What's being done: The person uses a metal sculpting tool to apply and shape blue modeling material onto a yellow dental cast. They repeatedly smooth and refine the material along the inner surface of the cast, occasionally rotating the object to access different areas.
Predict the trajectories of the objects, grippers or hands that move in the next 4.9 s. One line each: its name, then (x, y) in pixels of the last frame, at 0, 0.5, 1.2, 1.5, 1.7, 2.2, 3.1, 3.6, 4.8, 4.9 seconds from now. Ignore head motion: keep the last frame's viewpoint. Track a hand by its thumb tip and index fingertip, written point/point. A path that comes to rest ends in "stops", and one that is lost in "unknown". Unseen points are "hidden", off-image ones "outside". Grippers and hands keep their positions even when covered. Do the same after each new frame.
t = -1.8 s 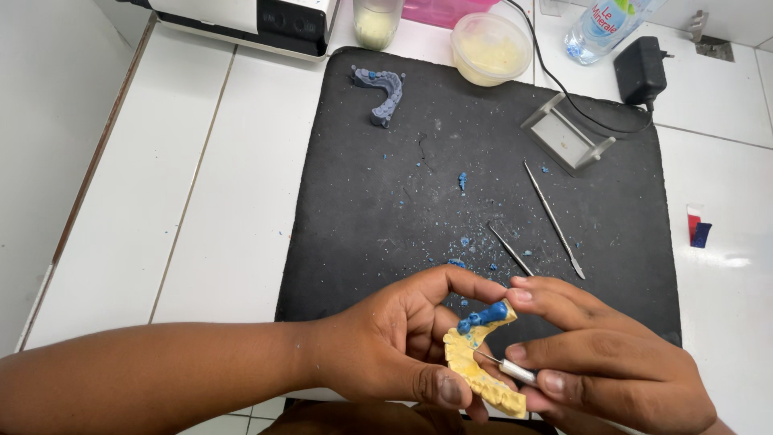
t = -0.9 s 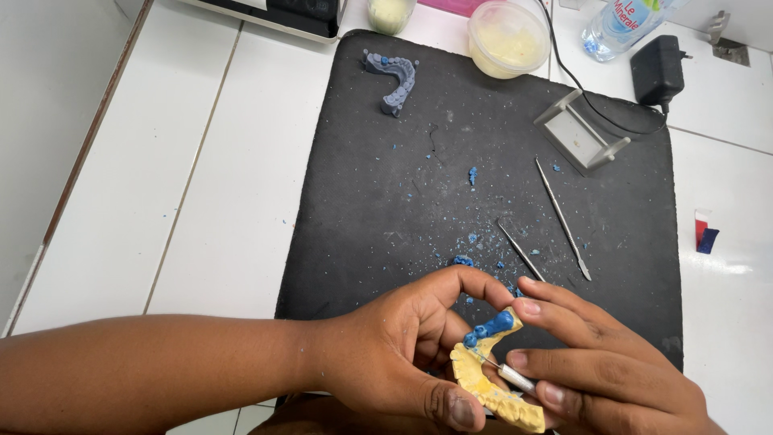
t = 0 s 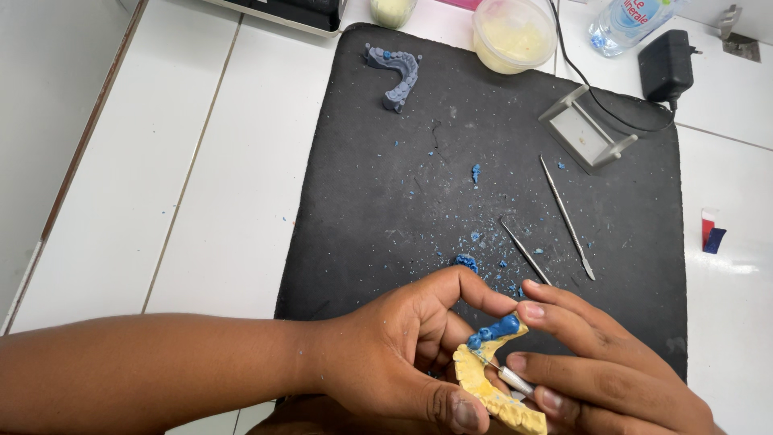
thick-handled needle sculpting tool: (521, 384) (532, 384) (523, 382) (537, 387) (531, 385) (528, 384) (528, 391) (530, 382) (557, 391) (559, 393)
right hand: (545, 401)/(541, 386) (542, 406)/(556, 390) (541, 391)/(567, 405) (546, 395)/(570, 401) (548, 397)/(555, 394) (536, 400)/(523, 365) (540, 405)/(520, 366) (538, 401)/(534, 384) (539, 418)/(539, 408) (538, 418)/(538, 411)

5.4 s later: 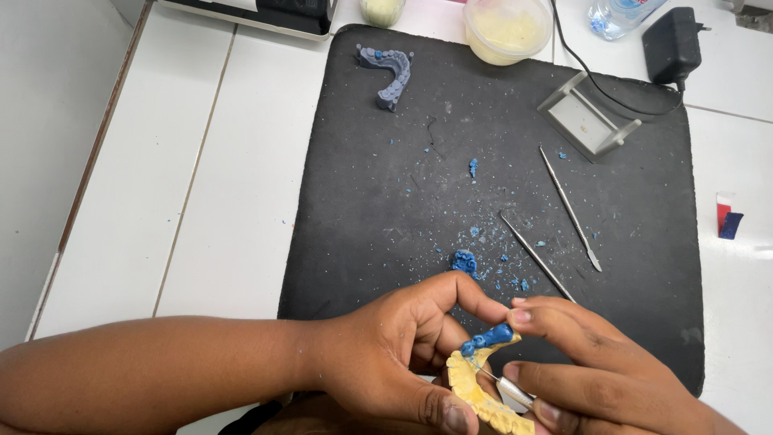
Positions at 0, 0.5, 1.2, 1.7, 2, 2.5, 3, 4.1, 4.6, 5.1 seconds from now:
yellow dental cast with blue wax: (464, 378) (461, 290) (462, 304) (450, 298) (453, 305) (462, 290) (485, 294) (455, 235) (422, 247) (452, 257)
thick-handled needle sculpting tool: (519, 394) (606, 314) (524, 264) (518, 271) stops
thin hooked dental probe: (541, 262) (541, 262) (541, 262) (541, 262) (540, 255) (685, 260) (578, 344) (565, 239) (538, 221) (538, 221)
left hand: (460, 411)/(494, 327) (471, 336)/(480, 238) (469, 337)/(502, 254) (434, 291)/(505, 278) (449, 323)/(503, 273) (467, 319)/(501, 247) (472, 338)/(509, 265) (463, 287)/(464, 209) (438, 238)/(444, 211) (464, 309)/(466, 240)
right hand: (530, 404)/(513, 366) (573, 274)/(567, 268) (551, 279)/(567, 279) (554, 265)/(568, 264) (550, 279)/(563, 277) (610, 279)/(623, 279) (513, 312)/(544, 283) (567, 259)/(551, 245) (611, 216)/(617, 218) (580, 238)/(591, 240)

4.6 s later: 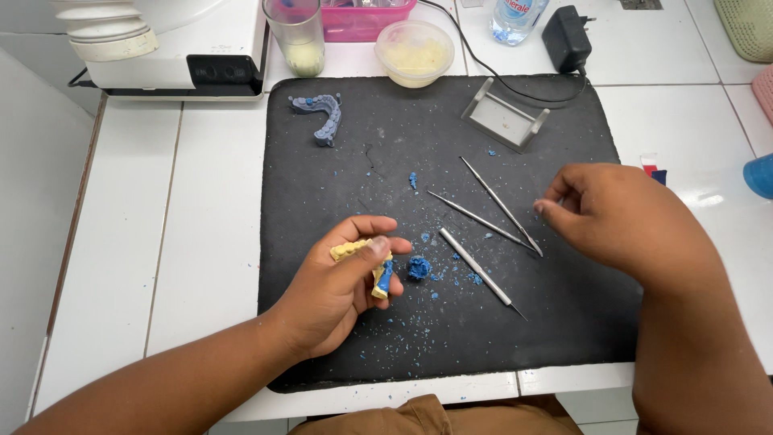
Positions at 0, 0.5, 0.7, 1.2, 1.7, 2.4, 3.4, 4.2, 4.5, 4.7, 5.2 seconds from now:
yellow dental cast with blue wax: (374, 263) (391, 266) (388, 269) (387, 286) (385, 339) (399, 356) (407, 363) (407, 363) (409, 365) stops
flat-bladed metal wax carver: (502, 207) (506, 202) (523, 195) (504, 230) (486, 302) (479, 347) (489, 348) hidden hidden hidden hidden
left hand: (384, 252)/(391, 227) (409, 311)/(402, 249) (403, 316)/(415, 243) (412, 331)/(402, 259) (417, 359)/(416, 279) (418, 372)/(425, 291) (428, 356)/(433, 296) (426, 364)/(436, 296) (427, 359)/(437, 298) stops
right hand: (541, 203)/(551, 204) (528, 228)/(540, 228) (535, 209)/(547, 215) (514, 251)/(510, 244) (468, 330)/(481, 315) (441, 345)/(467, 340) (433, 346)/(456, 348) (434, 350)/(457, 353) (433, 348)/(460, 353) (429, 342)/(455, 350) (428, 348)/(452, 348)

